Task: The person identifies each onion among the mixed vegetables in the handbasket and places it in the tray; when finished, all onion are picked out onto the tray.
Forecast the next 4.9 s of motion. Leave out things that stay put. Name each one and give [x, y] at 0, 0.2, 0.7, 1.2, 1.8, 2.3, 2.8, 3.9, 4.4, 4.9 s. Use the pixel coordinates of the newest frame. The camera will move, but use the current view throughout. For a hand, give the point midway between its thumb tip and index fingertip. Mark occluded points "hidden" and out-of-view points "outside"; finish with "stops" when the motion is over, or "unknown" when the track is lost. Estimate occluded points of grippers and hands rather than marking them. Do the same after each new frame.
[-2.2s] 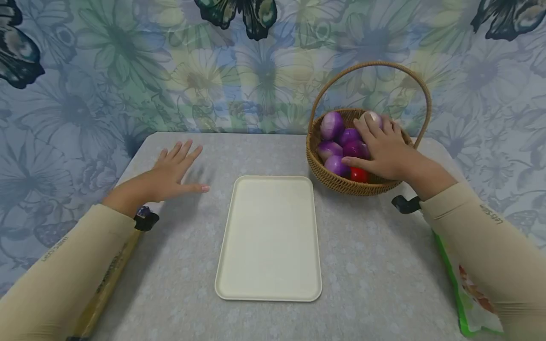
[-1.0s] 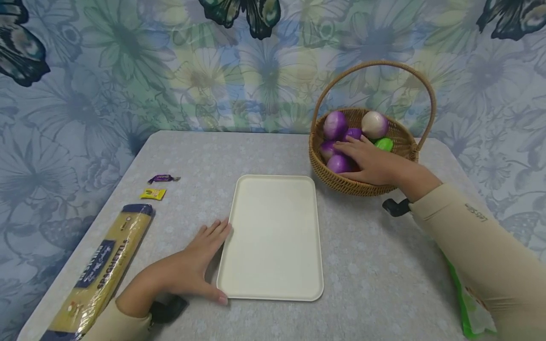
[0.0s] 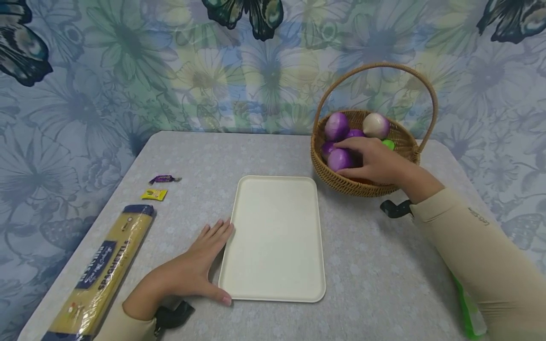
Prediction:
large purple onion: [340, 161] [343, 157] [345, 151] [333, 163] [312, 197] [301, 230] [298, 257] [287, 267] [280, 268] [280, 268]
right hand: [330, 161] [333, 156] [336, 151] [324, 164] [301, 199] [287, 232] [283, 258] [280, 265] [281, 259] [290, 221]

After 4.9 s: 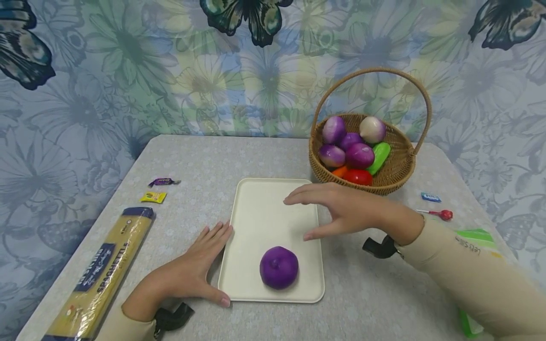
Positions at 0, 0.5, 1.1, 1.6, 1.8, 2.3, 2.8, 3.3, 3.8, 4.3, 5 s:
white onion with purple base: [372, 130] [372, 130] [372, 130] [372, 130] [372, 130] [372, 130] [369, 127] [370, 128] [370, 129] [368, 125] [360, 127]
right hand: [289, 221] [321, 153] [356, 105] [361, 105] [358, 109] [354, 116] [354, 122] [358, 128] [359, 127] [358, 122] [351, 123]

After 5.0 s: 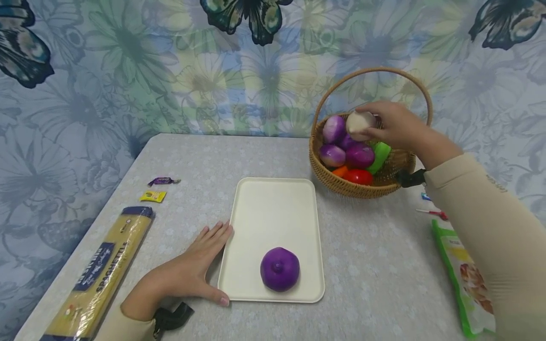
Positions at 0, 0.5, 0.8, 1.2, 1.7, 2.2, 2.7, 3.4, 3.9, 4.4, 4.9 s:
white onion with purple base: [361, 126] [332, 137] [320, 149] [306, 171] [296, 202] [294, 226] [296, 227] [298, 217] stops
right hand: [351, 123] [325, 137] [312, 148] [298, 171] [288, 207] [285, 226] [285, 226] [289, 215] [304, 178] [342, 132] unknown

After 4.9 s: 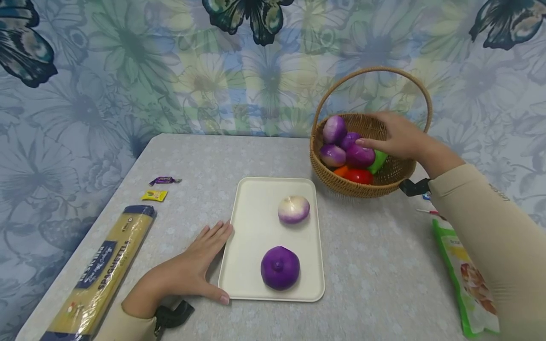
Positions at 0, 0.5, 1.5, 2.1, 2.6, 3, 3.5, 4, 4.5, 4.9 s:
small magenta onion: [360, 155] [360, 155] [359, 154] [358, 153] [355, 145] [347, 143] [335, 148] [323, 151] [307, 160] [284, 181]

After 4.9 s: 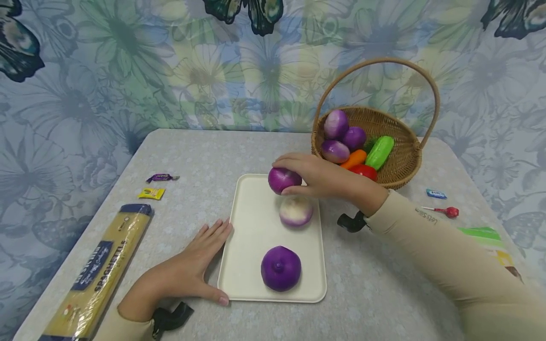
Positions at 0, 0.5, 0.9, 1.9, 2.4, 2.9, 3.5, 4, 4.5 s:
right hand: [272, 180] [268, 182] [271, 186] [272, 179] [285, 156] [318, 128] [331, 103] [330, 106] [322, 116]

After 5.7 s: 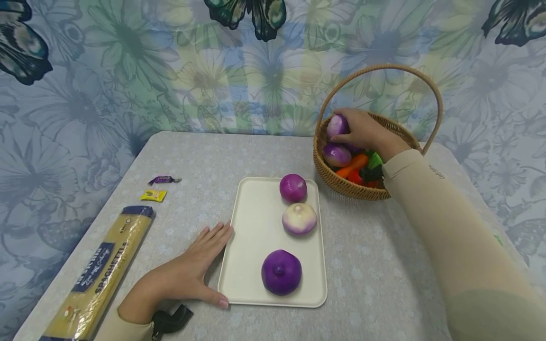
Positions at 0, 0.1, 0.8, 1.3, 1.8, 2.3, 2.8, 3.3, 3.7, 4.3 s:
lilac and white onion: [339, 127] [339, 126] [352, 117] [338, 123] [304, 150] [274, 194] [257, 227] [244, 249] [245, 255] [252, 249]
right hand: [326, 125] [327, 124] [338, 114] [328, 121] [294, 150] [263, 196] [244, 229] [232, 252] [231, 256] [238, 247]

